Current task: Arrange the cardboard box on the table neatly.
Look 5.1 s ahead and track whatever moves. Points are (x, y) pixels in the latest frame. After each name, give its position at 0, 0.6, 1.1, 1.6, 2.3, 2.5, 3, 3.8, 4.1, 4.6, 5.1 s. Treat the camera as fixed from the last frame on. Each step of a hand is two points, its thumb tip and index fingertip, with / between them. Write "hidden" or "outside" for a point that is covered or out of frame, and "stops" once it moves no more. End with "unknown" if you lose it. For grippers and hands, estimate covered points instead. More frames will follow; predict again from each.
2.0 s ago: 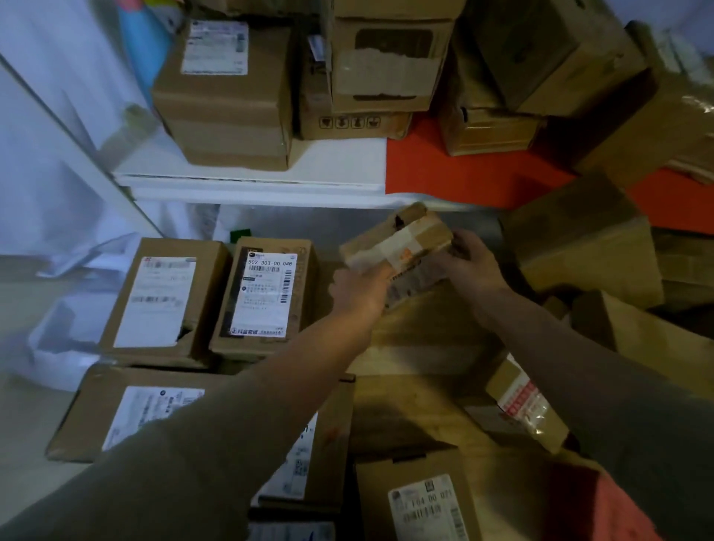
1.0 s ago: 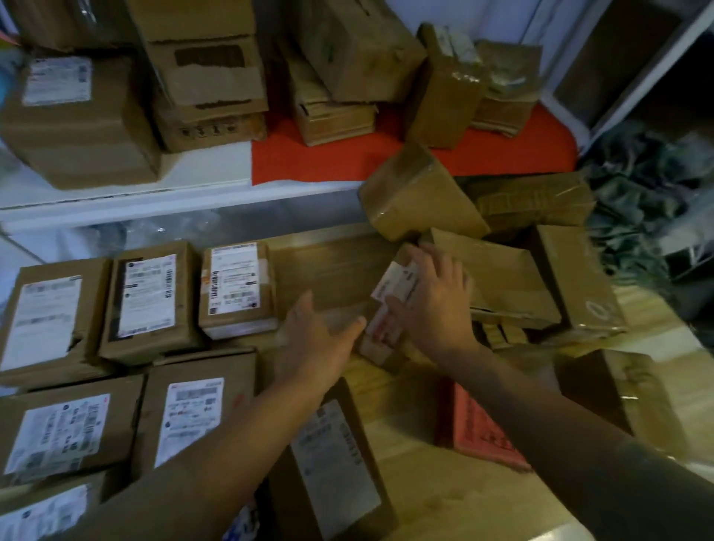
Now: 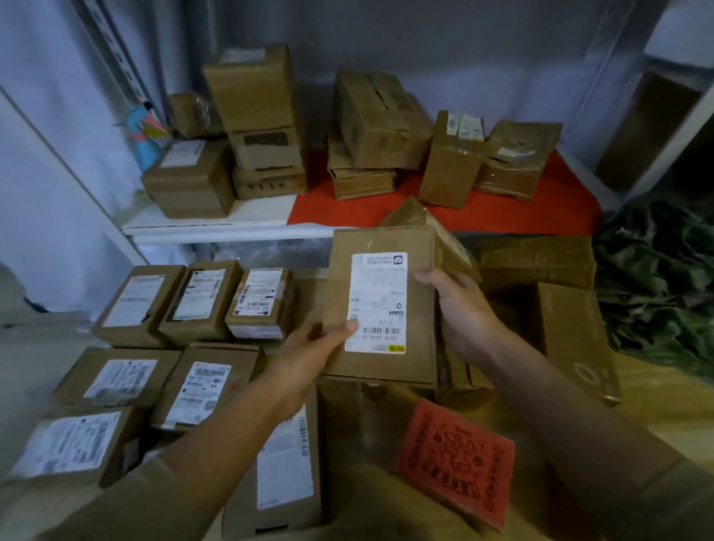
flat cardboard box with white label: (382, 306) (323, 300) (324, 303) (322, 296) stops
cardboard box with red and white tape: (384, 329) (386, 332) (386, 332) (375, 337) (298, 353) (284, 363) (291, 355) (293, 358) stops
tall cardboard box with blue-marked label: (435, 226) (435, 226) (435, 226) (435, 226) (435, 226) (435, 226) (395, 262) (388, 276) (396, 274) (389, 279) (389, 279)
small cardboard box with barcode label: (463, 377) (463, 377) (463, 377) (463, 377) (463, 377) (463, 377) (463, 377) (463, 377) (463, 377) (457, 357) (503, 351)
left hand: (353, 327)/(352, 323) (261, 332)/(267, 334) (281, 347)/(273, 323) (320, 406)/(274, 355) (319, 481)/(263, 403) (316, 467)/(251, 400) (361, 377)/(327, 310) (351, 387)/(346, 315) (350, 384)/(346, 316) (399, 406)/(390, 320) (459, 509)/(483, 411)
right hand: (413, 271)/(412, 263) (324, 287)/(345, 267) (336, 289)/(345, 281) (396, 358)/(339, 312) (289, 382)/(274, 318) (281, 390)/(274, 323) (398, 308)/(417, 241) (380, 275)/(415, 238) (368, 264)/(418, 248) (422, 354)/(475, 308) (488, 350)/(522, 299)

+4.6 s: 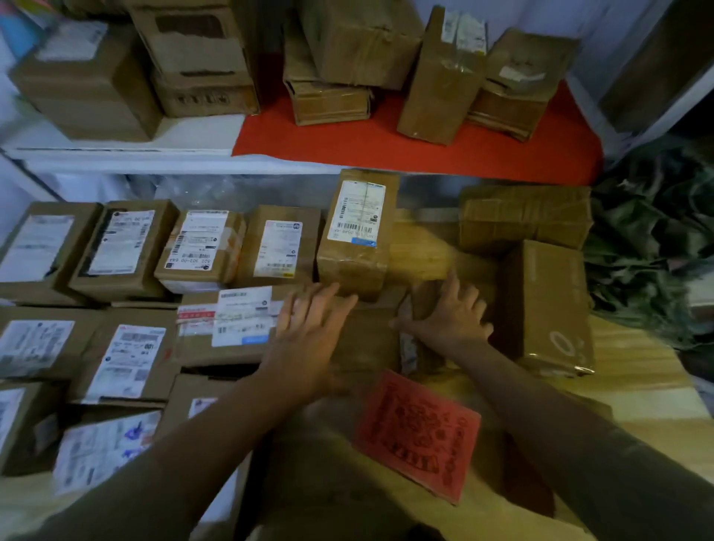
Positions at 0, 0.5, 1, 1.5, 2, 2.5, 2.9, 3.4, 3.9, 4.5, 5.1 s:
small cardboard box with barcode label: (430, 329) (482, 325) (428, 346) (352, 341) stops
red printed box: (418, 433) (417, 428) (382, 493) (324, 466) (316, 466) (304, 469) (304, 469) (304, 469) (304, 469) (312, 464) (300, 446)
tape-covered cardboard box with pale label: (547, 463) (547, 463) (547, 463) (547, 463) (547, 463) (547, 463) (533, 408) (445, 428) (412, 472) (419, 466) (384, 461)
left hand: (362, 382)/(356, 285) (419, 481)/(452, 385) (426, 540)/(372, 428) (278, 478)/(324, 449) (280, 502)/(293, 505) (416, 532)/(399, 484) (491, 509)/(469, 464) (500, 514)/(433, 459) outside/(449, 506) (329, 516)/(321, 460) (323, 475)/(296, 424)
right hand: (391, 321)/(454, 269) (466, 323)/(510, 264) (433, 337)/(455, 308) (353, 418)/(350, 428) (330, 468)/(333, 453) (457, 466)/(502, 434) (535, 452)/(595, 414) (505, 433)/(483, 424) (430, 476)/(459, 424) (441, 468)/(440, 451) (454, 404)/(502, 379)

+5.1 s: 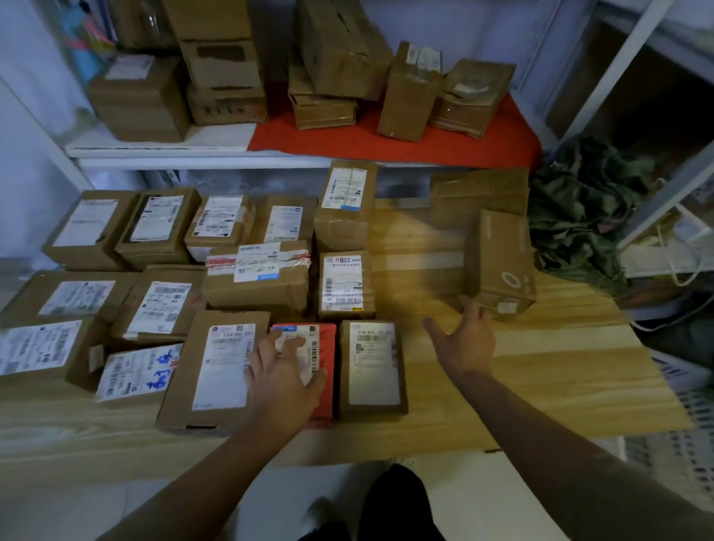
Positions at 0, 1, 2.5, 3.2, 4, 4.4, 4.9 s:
long cardboard box with white ring logo: (501, 261) (409, 239) (400, 268) stops
long taped cardboard box with yellow-marked label: (479, 194) (479, 194) (481, 195) (454, 203) (437, 214) (455, 230) (446, 285)
left hand: (323, 367)/(302, 333) (414, 242)/(420, 247) (419, 266)/(409, 254) (414, 241)/(404, 232) (463, 212)/(426, 216) (483, 221)/(433, 211) (396, 308)/(381, 280)
right hand: (425, 318)/(462, 301) (477, 251)/(425, 258) (463, 220)/(477, 170) (463, 209)/(481, 172) (502, 192)/(459, 220) (485, 228)/(475, 219) (468, 275)/(475, 269)

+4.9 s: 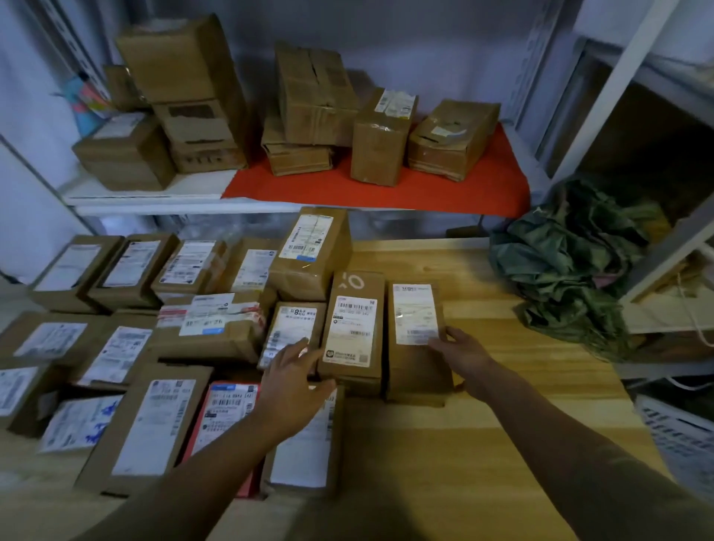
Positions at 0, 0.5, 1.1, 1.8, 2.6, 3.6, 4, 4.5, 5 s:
small cardboard box with red stripe: hidden hidden outside outside outside outside outside (324, 490) (385, 468)
left hand: (333, 375)/(325, 340) (250, 423)/(251, 398) outside outside outside outside outside outside/(161, 505) (237, 494)/(242, 451)
right hand: (425, 336)/(440, 326) (373, 336)/(391, 309) (200, 460)/(189, 436) outside outside outside outside (337, 532)/(336, 516) (400, 499)/(396, 496)

